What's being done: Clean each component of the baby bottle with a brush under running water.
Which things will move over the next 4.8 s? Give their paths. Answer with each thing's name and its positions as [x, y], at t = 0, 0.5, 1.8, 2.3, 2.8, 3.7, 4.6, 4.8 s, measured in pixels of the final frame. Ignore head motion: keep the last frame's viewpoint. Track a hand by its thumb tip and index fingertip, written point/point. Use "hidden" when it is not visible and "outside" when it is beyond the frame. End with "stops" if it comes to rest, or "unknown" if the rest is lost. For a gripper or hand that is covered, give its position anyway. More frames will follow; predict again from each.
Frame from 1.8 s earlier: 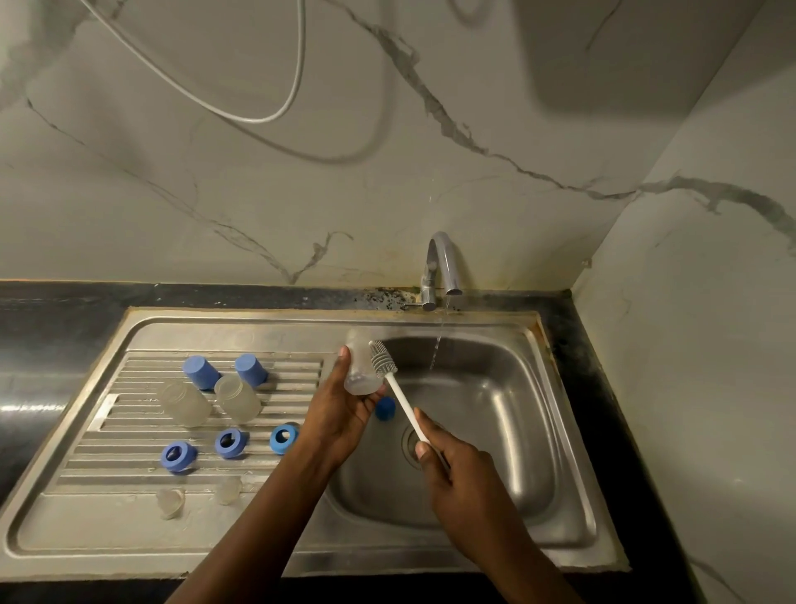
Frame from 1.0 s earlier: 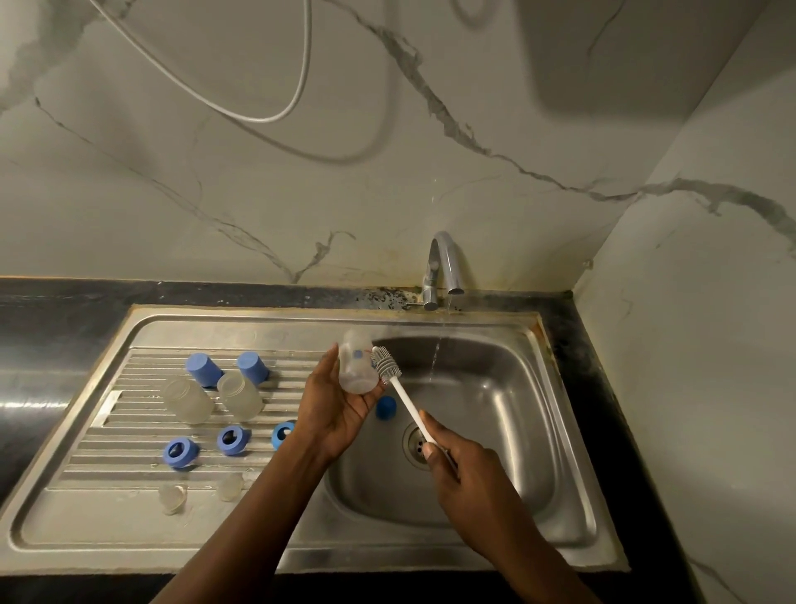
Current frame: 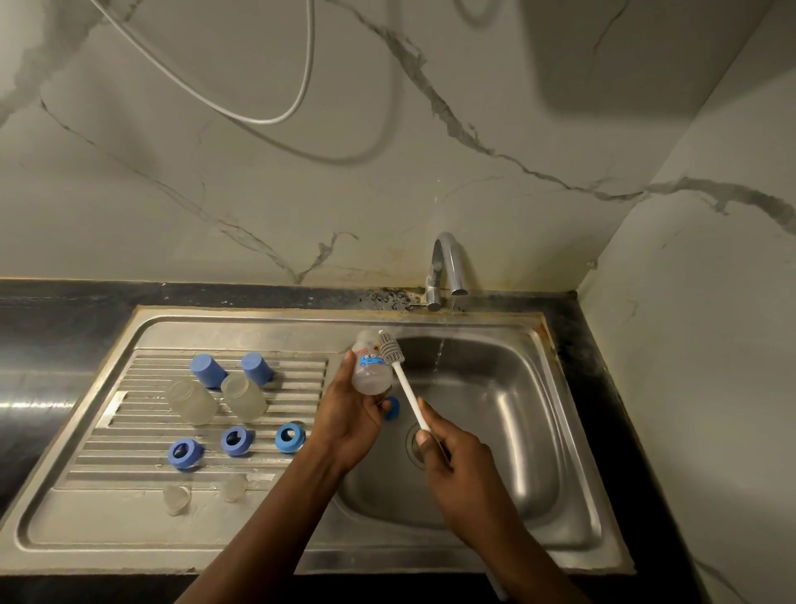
clear baby bottle with blue print: [371, 366] [357, 364] [375, 357] [363, 350] [370, 350] [367, 339] [352, 348] [359, 348]
white and grey bottle brush: [415, 406] [410, 413] [408, 376] [414, 385] [412, 371] [411, 375] [427, 385] [422, 381]
left hand: [352, 355]/[376, 355] [335, 354]/[357, 353] [361, 350]/[374, 354] [352, 342]/[371, 348] [358, 345]/[382, 351] [351, 337]/[382, 341] [372, 364]/[351, 323] [378, 362]/[356, 322]
right hand: [422, 431]/[420, 391] [419, 437]/[413, 399] [421, 407]/[421, 359] [430, 420]/[427, 372] [421, 399]/[420, 354] [412, 394]/[410, 358] [438, 405]/[429, 371] [430, 403]/[425, 367]

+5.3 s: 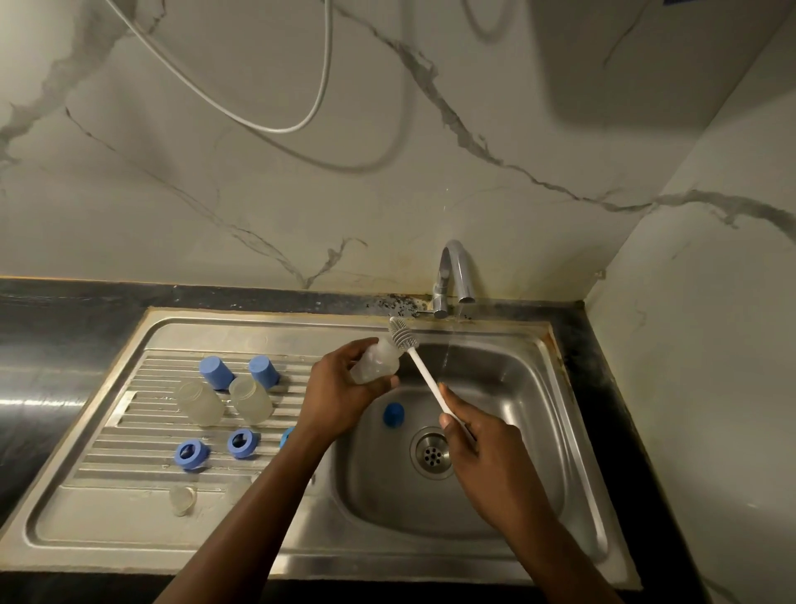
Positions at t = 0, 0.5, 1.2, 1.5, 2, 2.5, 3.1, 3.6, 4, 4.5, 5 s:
clear baby bottle with blue print: [377, 360] [365, 363] [361, 358] [364, 379] [370, 378] [355, 375] [370, 374] [341, 360] [349, 375] [346, 364] [349, 367]
white and grey bottle brush: [435, 391] [423, 396] [425, 398] [424, 401] [423, 392] [421, 403] [436, 373] [429, 418] [414, 438] [401, 454] [400, 431]
left hand: [395, 378]/[374, 337] [385, 375]/[359, 337] [386, 369]/[366, 343] [365, 360]/[366, 350] [369, 360]/[373, 351] [347, 350]/[364, 361] [364, 357]/[383, 368] [334, 332]/[343, 340] [361, 348]/[354, 340] [350, 337]/[352, 329] [351, 333]/[345, 338]
right hand: [445, 417]/[440, 379] [435, 418]/[427, 378] [437, 418]/[429, 376] [439, 429]/[430, 387] [438, 422]/[427, 378] [437, 434]/[428, 391] [444, 402]/[439, 359] [441, 440]/[428, 400] [427, 449]/[411, 427] [401, 446]/[373, 451] [406, 435]/[385, 430]

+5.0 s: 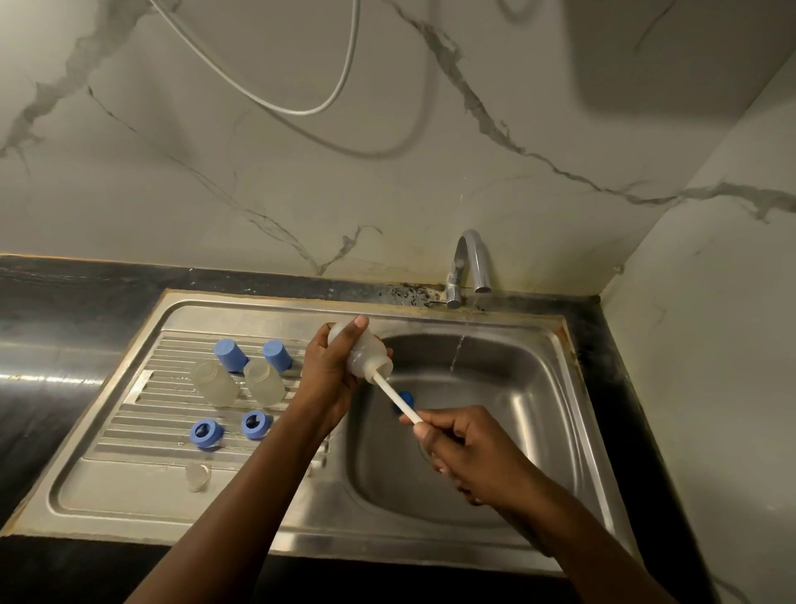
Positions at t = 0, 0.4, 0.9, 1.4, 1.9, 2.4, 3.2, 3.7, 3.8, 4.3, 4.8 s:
clear baby bottle with blue print: [364, 352] [373, 357] [366, 353] [375, 344] [360, 340] [379, 340] [378, 326] [367, 342] [360, 348] [355, 331] [367, 315]
white and grey bottle brush: [414, 417] [418, 400] [413, 419] [416, 393] [412, 417] [434, 393] [425, 407] [424, 399] [420, 398] [422, 410] [432, 392]
left hand: [367, 318]/[360, 324] [383, 323]/[355, 329] [365, 329]/[370, 321] [380, 311]/[371, 315] [364, 322]/[362, 305] [369, 319]/[374, 308] [378, 312]/[386, 306] [362, 320]/[362, 315] [360, 318]/[350, 319] [346, 304]/[354, 309] [358, 308]/[362, 309]
right hand: [421, 422]/[399, 415] [427, 413]/[419, 409] [418, 419]/[394, 416] [426, 421]/[418, 391] [417, 415]/[391, 414] [439, 402]/[427, 377] [431, 402]/[400, 396] [433, 410]/[415, 392] [433, 415]/[415, 383] [433, 419]/[412, 406] [443, 404]/[423, 395]

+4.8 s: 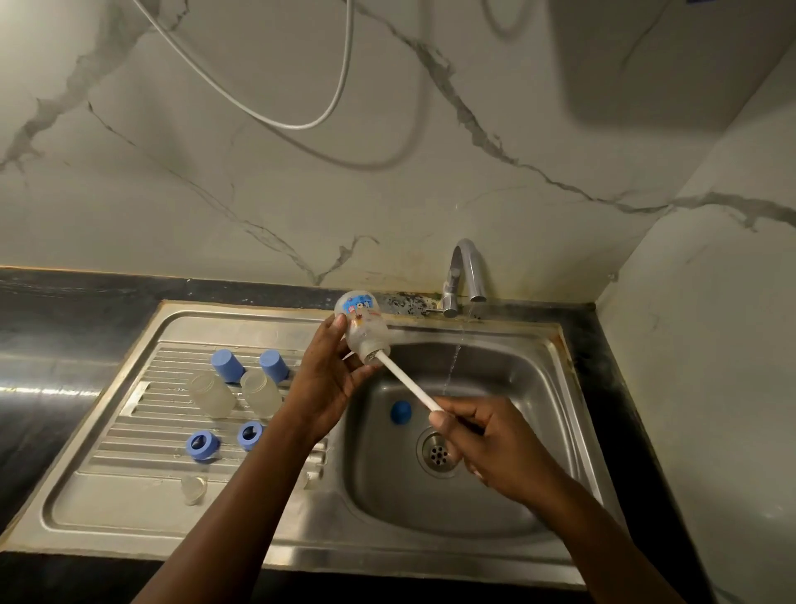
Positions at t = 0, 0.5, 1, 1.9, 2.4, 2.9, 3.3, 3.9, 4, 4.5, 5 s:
clear baby bottle with blue print: [363, 325] [366, 346] [366, 339] [379, 338] [382, 357] [387, 365] [390, 372] [394, 435] [393, 428] stops
white and grey bottle brush: [428, 401] [427, 416] [425, 424] [429, 379] [426, 417] [451, 426] [479, 442] [492, 433] [491, 435] [493, 435] [477, 424]
left hand: [353, 318]/[359, 318] [363, 330]/[361, 317] [355, 324]/[366, 321] [380, 327]/[357, 322] [379, 344]/[374, 333] [386, 348]/[376, 339] [389, 354]/[379, 357] [405, 418]/[390, 431] [402, 428]/[383, 421] [393, 429]/[395, 403] [399, 416]/[396, 392]
right hand: [439, 413]/[418, 405] [434, 425]/[416, 409] [433, 425]/[401, 426] [438, 391]/[428, 366] [431, 420]/[412, 418] [459, 433]/[439, 425] [488, 449]/[470, 440] [500, 440]/[485, 430] [499, 442]/[484, 431] [499, 441]/[484, 432] [486, 433]/[471, 421]

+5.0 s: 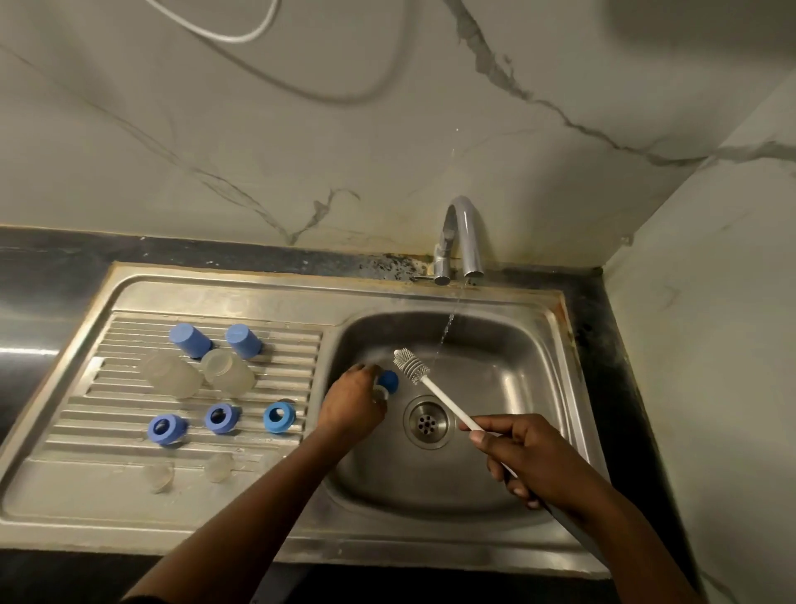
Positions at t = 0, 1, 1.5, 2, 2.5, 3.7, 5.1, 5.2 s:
white and grey bottle brush: [466, 420] [431, 434] [404, 443] [399, 465] [396, 431] [403, 421] [400, 426] [396, 428]
bright blue bottle collar ring: [279, 417] [310, 383] [338, 379] [340, 360] [332, 368] [322, 356] stops
left hand: [382, 395]/[380, 368] [311, 387]/[310, 376] [327, 373]/[344, 373] [317, 360]/[343, 353] [325, 350]/[329, 361] [310, 339]/[325, 347] [308, 351]/[321, 341] [313, 353]/[322, 348]
right hand: [475, 431]/[460, 415] [441, 444]/[423, 432] [418, 458]/[412, 455] [399, 462]/[370, 462] [404, 446]/[391, 403] [411, 433]/[393, 404] [412, 436]/[393, 397] [404, 438]/[385, 398]

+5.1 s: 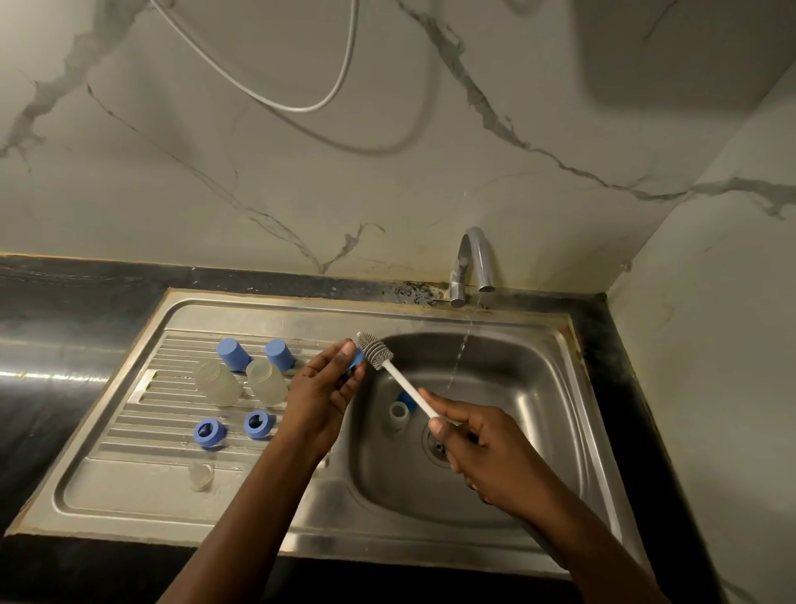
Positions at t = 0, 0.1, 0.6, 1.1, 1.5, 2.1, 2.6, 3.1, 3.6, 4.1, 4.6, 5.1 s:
white and grey bottle brush: [428, 410] [424, 411] [422, 408] [422, 404] [419, 411] [415, 395] [429, 402] [428, 404] [407, 410] [407, 402] [406, 409] [409, 396]
bright blue bottle collar ring: [357, 357] [360, 359] [366, 360] [363, 369] [358, 364] [368, 363] [378, 374] [363, 352] [351, 361] [361, 371] [349, 370] [363, 370]
left hand: [347, 350]/[356, 346] [351, 352]/[358, 350] [363, 352]/[351, 339] [377, 365]/[350, 334] [353, 370]/[344, 353] [362, 364]/[349, 337] [376, 375]/[357, 332] [344, 356]/[348, 345] [345, 352]/[353, 352] [354, 357]/[368, 362] [341, 355]/[363, 363] [355, 351]/[378, 370]
right hand: [438, 419]/[421, 384] [431, 420]/[415, 386] [425, 419]/[412, 383] [426, 415]/[414, 377] [427, 423]/[413, 385] [422, 408]/[410, 370] [437, 413]/[420, 375] [432, 420]/[421, 382] [413, 420]/[405, 380] [412, 411]/[404, 372] [415, 427]/[405, 386] [415, 408]/[407, 368]

